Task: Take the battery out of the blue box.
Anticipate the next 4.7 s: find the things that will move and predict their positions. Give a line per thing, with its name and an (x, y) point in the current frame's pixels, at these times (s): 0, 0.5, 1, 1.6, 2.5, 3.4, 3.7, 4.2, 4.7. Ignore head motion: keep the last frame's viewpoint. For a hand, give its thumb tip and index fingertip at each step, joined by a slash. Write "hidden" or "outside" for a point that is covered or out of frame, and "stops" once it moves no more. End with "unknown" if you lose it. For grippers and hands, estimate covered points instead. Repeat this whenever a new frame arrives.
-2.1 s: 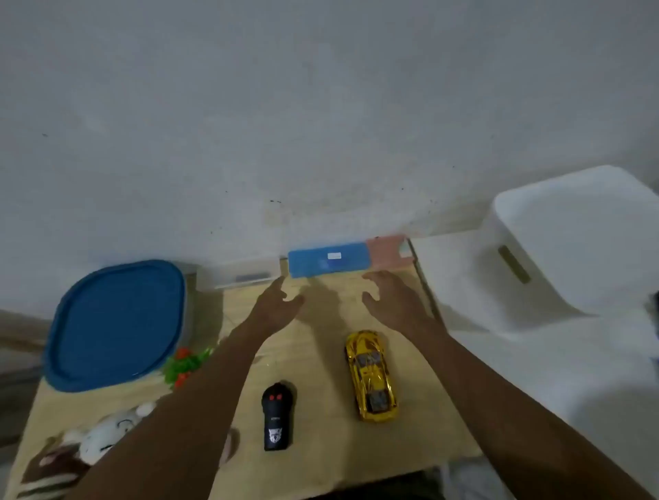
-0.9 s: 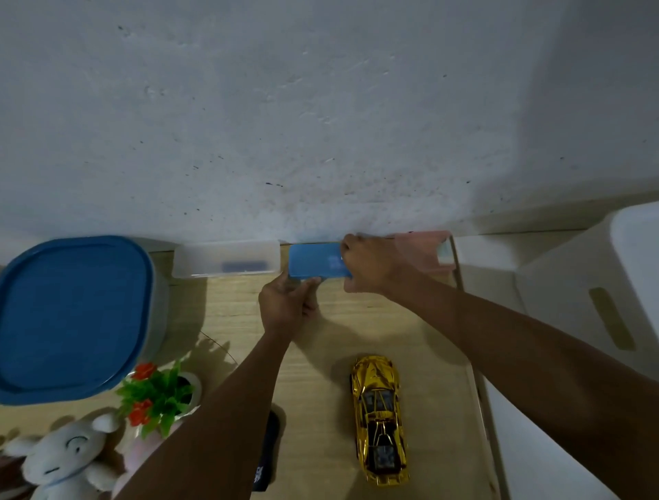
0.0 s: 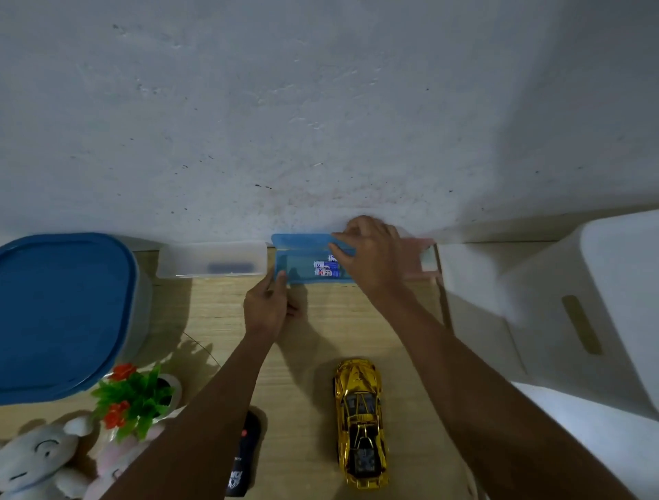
bunch of blue batteries: (327, 268) (324, 272) (297, 278) (291, 277) (329, 295) (342, 285) stops
left hand: (283, 273)/(277, 267) (281, 275)/(289, 278) (280, 275)/(293, 282) (280, 275)/(296, 284) (280, 272)/(288, 278) (278, 271)/(291, 278) (276, 270)/(290, 274) (284, 267)/(286, 269) (284, 268)/(283, 267)
right hand: (336, 245)/(340, 238) (321, 271)/(334, 265) (305, 279)/(305, 272) (292, 272)/(294, 275) (331, 295)/(330, 286) (344, 301)/(352, 286) (341, 275)/(346, 256) (341, 270)/(342, 257) (337, 290)/(339, 253)

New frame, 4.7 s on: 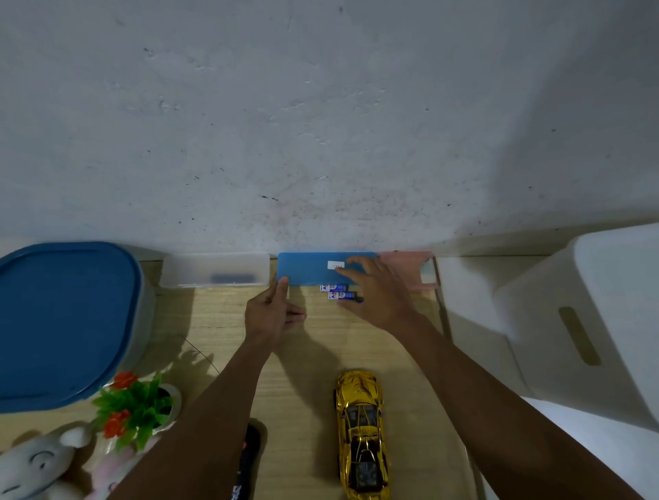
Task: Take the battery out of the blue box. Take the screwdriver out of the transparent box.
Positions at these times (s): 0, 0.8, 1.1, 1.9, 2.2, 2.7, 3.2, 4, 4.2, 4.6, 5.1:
transparent plastic box: (215, 270) (211, 270) (213, 271) (218, 271) (220, 272) (224, 270) (224, 272) (230, 271) (229, 275) (205, 292) (205, 292)
black-handled screwdriver: (230, 278) (230, 278) (230, 278) (230, 278) (230, 278) (230, 278) (230, 278) (233, 285) (234, 279) (296, 310) (424, 412)
left hand: (286, 279)/(284, 278) (199, 286)/(191, 291) (193, 292)/(170, 280) (210, 290)/(198, 285) (211, 289)/(190, 279) (183, 284)/(193, 284) (183, 289)/(189, 284) (180, 288)/(190, 286) (181, 287)/(188, 286) (196, 298)/(197, 290) (360, 428)/(329, 385)
right hand: (338, 300)/(340, 265) (220, 288)/(215, 256) (231, 289)/(225, 261) (223, 286)/(224, 262) (226, 273)/(230, 259) (243, 245)/(246, 243) (243, 257)/(245, 248) (241, 282)/(245, 277) (239, 279)/(244, 268) (295, 327)/(295, 304) (408, 409)/(407, 436)

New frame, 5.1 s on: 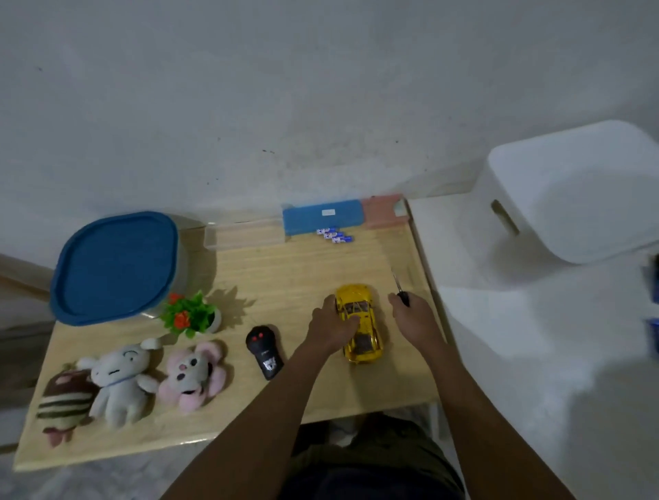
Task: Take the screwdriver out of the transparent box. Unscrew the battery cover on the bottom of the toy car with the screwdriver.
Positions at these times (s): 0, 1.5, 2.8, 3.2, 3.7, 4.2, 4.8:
black-handled screwdriver: (403, 294) (333, 256) (329, 236) (313, 236) (311, 235) (315, 224) (312, 226)
gold toy car: (358, 324) (326, 284) (277, 251) (275, 249) (273, 246) (270, 247) (267, 250)
black battery cover: hidden (320, 279) (283, 249) (284, 247) (282, 245) (282, 246) (278, 249)
left hand: (358, 315)/(333, 297) (304, 259)/(328, 264) (267, 241)/(277, 234) (270, 239)/(276, 226) (266, 242)/(271, 226) (270, 243)/(268, 229) (264, 245)/(266, 229)
right hand: (392, 295)/(393, 312) (322, 260)/(309, 246) (324, 242)/(325, 255) (319, 233)/(317, 242) (313, 230)/(314, 242) (306, 228)/(305, 220) (305, 231)/(323, 224)

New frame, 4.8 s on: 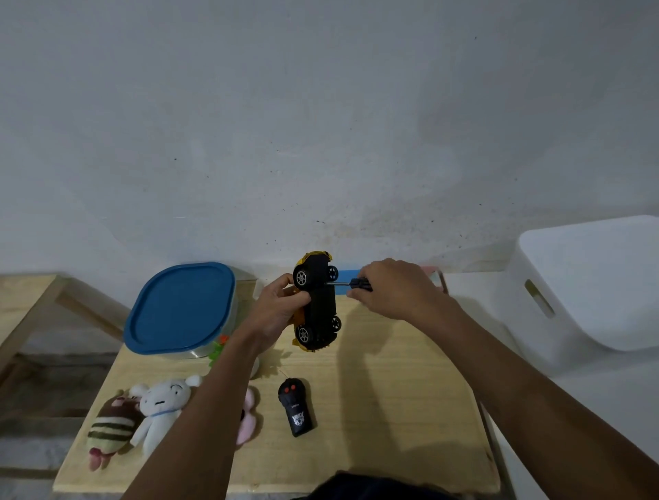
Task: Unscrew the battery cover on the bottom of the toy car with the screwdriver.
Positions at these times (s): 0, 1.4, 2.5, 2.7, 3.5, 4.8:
black battery cover: (322, 302) (325, 293) (324, 292) (324, 291) (325, 289) (320, 287)
left hand: (311, 297)/(314, 284) (315, 289)/(315, 275) (317, 287)/(317, 271) (315, 286)/(315, 270) (315, 283)/(316, 269) (313, 279)/(320, 271)
right hand: (348, 288)/(363, 284) (358, 283)/(353, 270) (352, 273)/(373, 298) (353, 277)/(352, 270) (352, 267)/(357, 272) (343, 280)/(353, 274)

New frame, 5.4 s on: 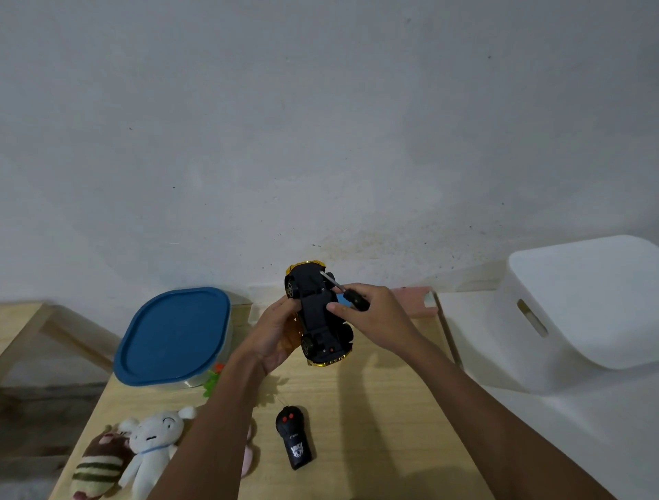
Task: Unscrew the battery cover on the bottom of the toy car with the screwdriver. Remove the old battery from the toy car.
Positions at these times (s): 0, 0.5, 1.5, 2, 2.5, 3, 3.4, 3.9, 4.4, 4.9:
black-handled screwdriver: (348, 293) (363, 279) (417, 378) (414, 377) (417, 375) (410, 358) stops
gold toy car: (318, 312) (320, 307) (316, 323) (317, 324) (316, 324) (320, 322) (320, 322) (318, 319) (317, 306) (313, 299)
black battery cover: (318, 310) (335, 287) (402, 374) (399, 373) (389, 379) stops
blue AA battery: hidden (310, 297) (316, 314) (317, 314) (317, 315) (320, 313) (321, 314) (322, 311) (327, 294) (330, 285)
blue AA battery: hidden (316, 307) (317, 323) (318, 324) (317, 324) (321, 322) (321, 323) (322, 320) (321, 307) (317, 299)
blue AA battery: hidden (322, 315) (319, 332) (318, 333) (317, 333) (321, 331) (321, 332) (322, 329) (322, 315) (319, 308)
left hand: (309, 301)/(321, 294) (308, 296)/(322, 292) (305, 315)/(317, 310) (305, 316)/(317, 311) (305, 316)/(317, 310) (309, 313)/(320, 309) (312, 313)/(320, 309) (316, 313)/(319, 304) (310, 299)/(318, 296) (302, 289)/(313, 285)
right hand: (329, 303)/(330, 294) (345, 287)/(344, 294) (409, 382)/(412, 389) (404, 380)/(407, 385) (410, 379)/(413, 378) (385, 324)/(386, 317) (328, 315)/(331, 308) (333, 305)/(326, 315) (328, 290)/(334, 282) (327, 275)/(330, 280)

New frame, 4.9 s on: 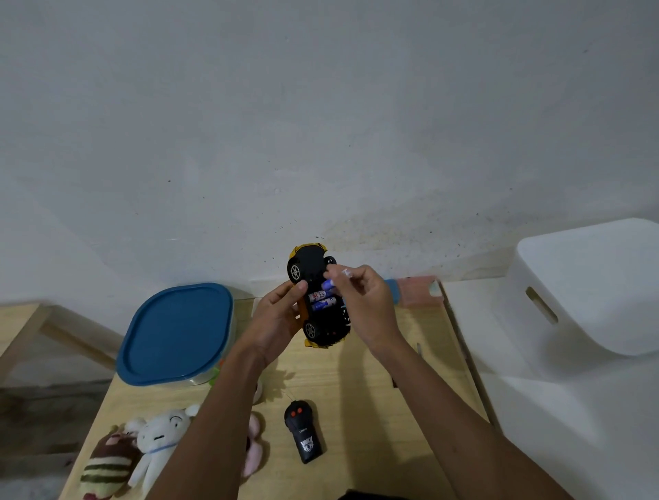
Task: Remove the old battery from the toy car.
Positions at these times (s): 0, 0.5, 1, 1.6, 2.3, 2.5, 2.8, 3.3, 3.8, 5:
blue AA battery: (336, 280) (338, 297) (339, 297) (343, 293) (375, 294) (373, 292) (361, 305) (358, 304) (353, 304) (367, 304)
blue AA battery: (322, 295) (321, 301) (324, 305) (325, 290) (365, 297) (362, 302) (359, 310) (351, 307) hidden (363, 308)
left hand: (307, 285)/(318, 280) (310, 288)/(320, 287) (317, 297)/(324, 294) (309, 284)/(321, 285) (305, 279)/(319, 279) (306, 278)/(317, 279) (307, 286)/(318, 281) (319, 292)/(322, 284) (327, 292)/(327, 281) (315, 285)/(321, 282)
right hand: (333, 270)/(336, 275) (311, 300)/(313, 294) (312, 308)/(320, 303) (319, 294)/(320, 293) (365, 282)/(364, 279) (355, 295)/(353, 303) (334, 303)/(331, 296) (335, 303)/(336, 300) (339, 302)/(337, 319) (340, 299)/(341, 297)

